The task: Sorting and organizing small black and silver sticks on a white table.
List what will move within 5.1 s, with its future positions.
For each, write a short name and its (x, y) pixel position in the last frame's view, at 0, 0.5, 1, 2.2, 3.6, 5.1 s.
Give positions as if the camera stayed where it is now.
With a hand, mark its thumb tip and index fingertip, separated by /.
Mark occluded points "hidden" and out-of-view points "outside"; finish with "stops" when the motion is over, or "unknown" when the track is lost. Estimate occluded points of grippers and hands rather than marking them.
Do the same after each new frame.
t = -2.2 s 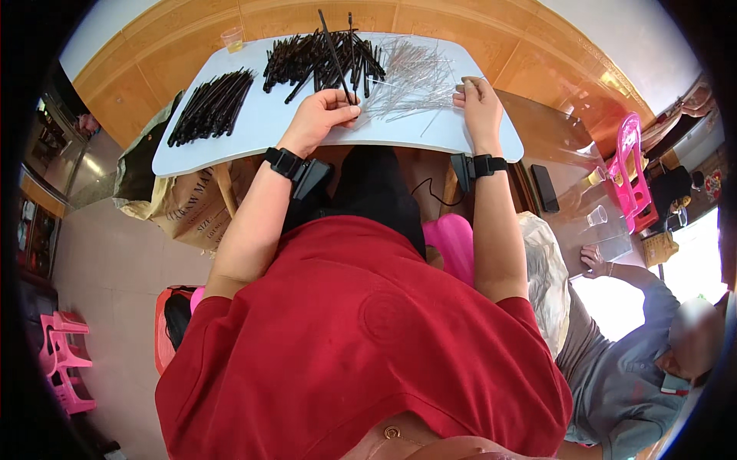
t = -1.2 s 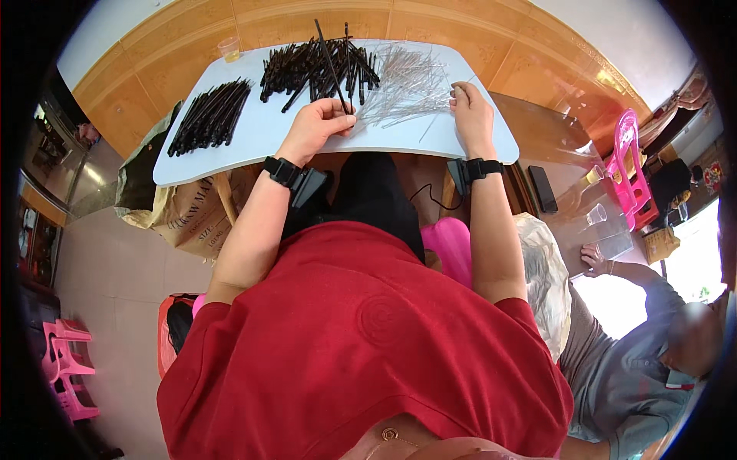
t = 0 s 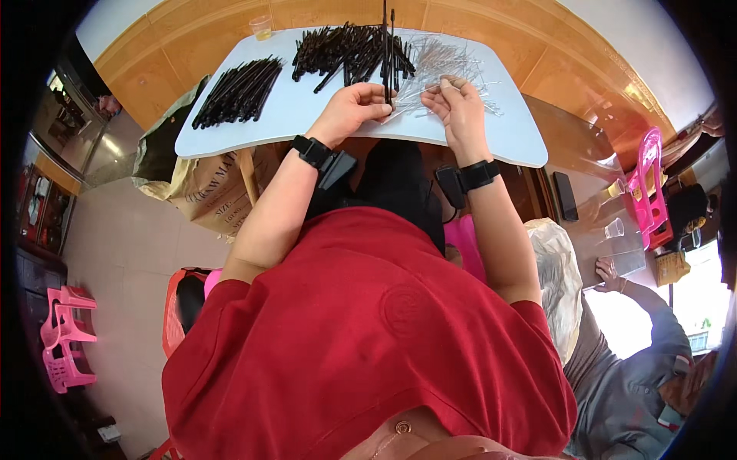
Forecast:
black hinged stick: (387, 64) (387, 68) (387, 66) (396, 77) (381, 68) (395, 59)
left hand: (389, 107)/(395, 97) (388, 108)/(396, 95) (388, 109)/(396, 95) (389, 116)/(400, 101) (386, 102)/(388, 100) (366, 103)/(367, 96)
right hand: (448, 80)/(440, 79) (441, 87)/(434, 85) (439, 88)/(432, 87) (433, 93)/(427, 92) (417, 89)/(412, 80) (426, 85)/(429, 74)

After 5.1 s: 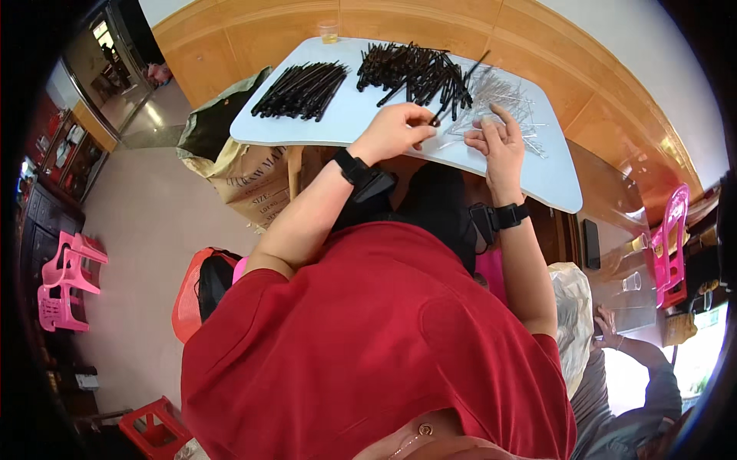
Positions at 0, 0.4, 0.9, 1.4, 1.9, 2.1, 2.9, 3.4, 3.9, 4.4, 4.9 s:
black hinged stick: (458, 89) (284, 74) hidden hidden hidden hidden hidden hidden hidden hidden hidden
left hand: (426, 126)/(427, 119) (269, 88)/(268, 85) (319, 77)/(316, 76) (451, 141)/(445, 135) (451, 135)/(448, 130) (452, 136)/(451, 130) (449, 137)/(449, 130) (452, 136)/(451, 131) (457, 136)/(455, 129) (459, 114)/(457, 110) (459, 127)/(459, 121)
right hand: (484, 118)/(486, 107) (473, 126)/(476, 112) (493, 120)/(489, 111) (514, 153)/(516, 150) (517, 139)/(516, 133) (517, 142)/(515, 135) (515, 133)/(510, 120) (508, 132)/(501, 126) (512, 132)/(509, 126) (524, 140)/(522, 131) (521, 143)/(519, 134)

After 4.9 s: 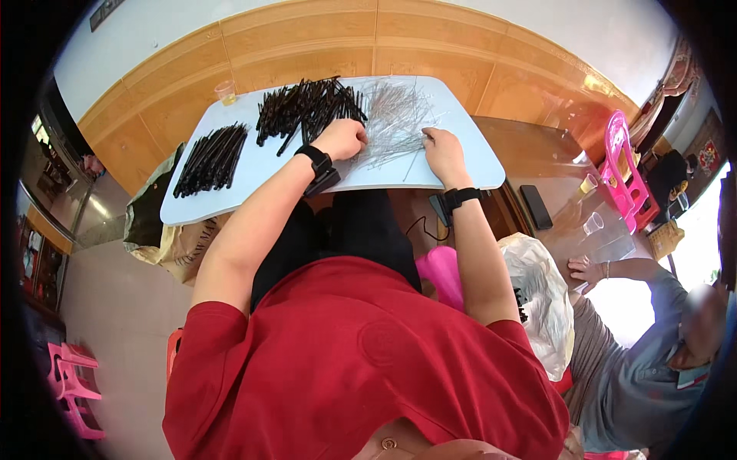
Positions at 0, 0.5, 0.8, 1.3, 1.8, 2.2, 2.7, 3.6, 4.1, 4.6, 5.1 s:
black hinged stick: hidden hidden hidden hidden hidden hidden hidden hidden (302, 110) (387, 110) (392, 115)
thin silver wire: hidden hidden hidden hidden (435, 122) (450, 125) (489, 108) (413, 115) (429, 99) (398, 100) hidden
left hand: (363, 140)/(363, 135) (407, 156)/(398, 149) (396, 154)/(393, 152) (389, 156)/(385, 161) (397, 148)/(392, 148) (405, 150)/(393, 149) (411, 148)/(403, 145) (323, 122)/(315, 122) (298, 125)/(297, 131) (346, 140)/(358, 142) (374, 160)/(376, 163)
right hand: (429, 134)/(425, 126) (442, 122)/(436, 117) (440, 123)/(435, 118) (440, 126)/(434, 121) (444, 123)/(445, 113) (467, 114)/(467, 109) (508, 95)/(513, 90) (405, 121)/(404, 118) (410, 119)/(409, 117) (385, 124)/(380, 121) (376, 125)/(373, 120)

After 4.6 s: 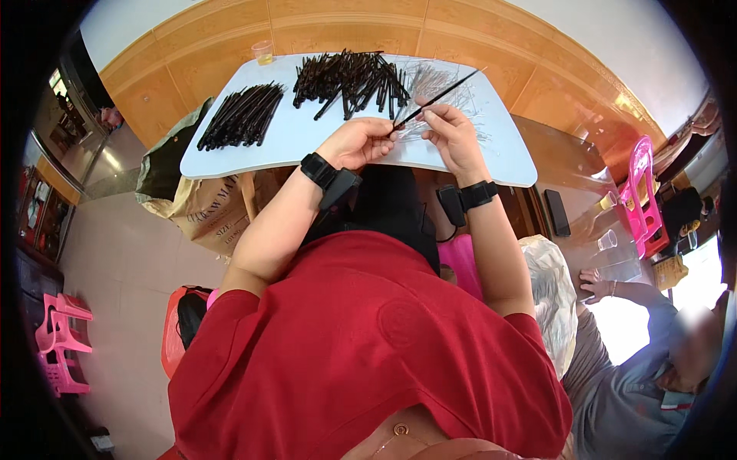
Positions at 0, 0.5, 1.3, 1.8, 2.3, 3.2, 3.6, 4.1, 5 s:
black hinged stick: (434, 100) (438, 105) (439, 100) (443, 92) (435, 90) (415, 97) stops
left hand: (388, 122)/(399, 126) (414, 147)/(413, 150) (407, 127)/(416, 126) (409, 129)/(420, 132) (423, 131)/(428, 130) (416, 132)/(420, 118) (418, 134)/(423, 119) stops
right hand: (430, 113)/(426, 109) (422, 112)/(419, 107) (476, 92)/(473, 86) (436, 107)/(432, 102) (474, 99)/(471, 94) (444, 113)/(441, 113) (438, 116)/(436, 115) stops

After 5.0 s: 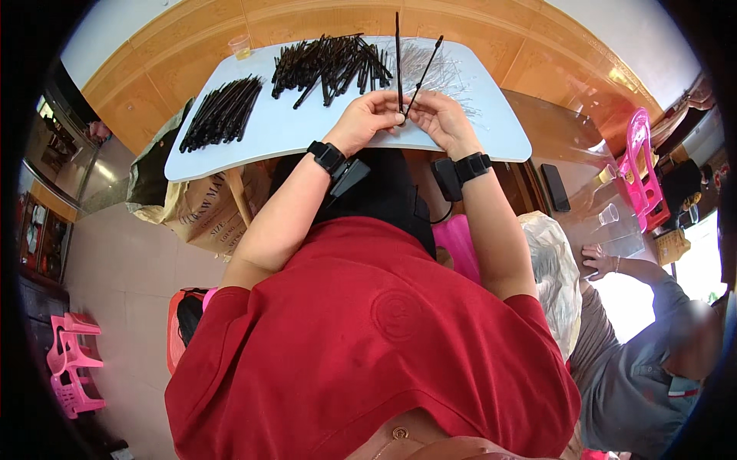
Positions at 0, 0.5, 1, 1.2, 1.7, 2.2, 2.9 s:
black hinged stick: (401, 76) (393, 72) (390, 74) (378, 69) (370, 71) (398, 71) hidden
left hand: (401, 117)/(408, 101) (398, 107)/(401, 100) (396, 109)/(398, 108) (391, 104)/(394, 103) (389, 104)/(389, 103) (399, 112)/(395, 109) (213, 104)/(209, 100)
right hand: (421, 92)/(416, 92) (421, 84)/(421, 81) (414, 88)/(416, 86) (422, 83)/(421, 82) (421, 82)/(418, 77) (425, 83)/(426, 82) (420, 83)/(419, 71)

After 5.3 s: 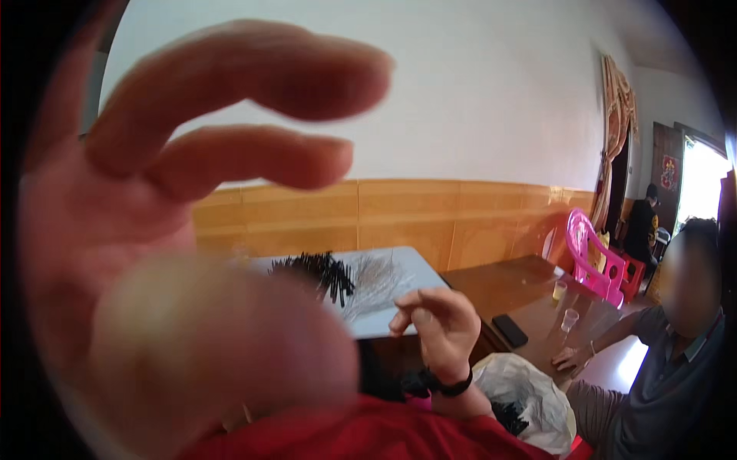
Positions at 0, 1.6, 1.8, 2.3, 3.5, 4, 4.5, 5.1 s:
left hand: (107, 278)/(101, 109) (338, 317)/(331, 317) (338, 316)/(332, 316) (330, 296)/(328, 290) (159, 453)/(161, 454) (323, 338)/(324, 305) (367, 268)/(363, 244) (342, 298)/(336, 297)
right hand: (420, 315)/(422, 288) (365, 313)/(367, 311) (365, 313)/(368, 311) (365, 293)/(364, 297) (397, 311)/(396, 287) (464, 308)/(462, 301) (423, 265)/(433, 241) (378, 287)/(384, 276)

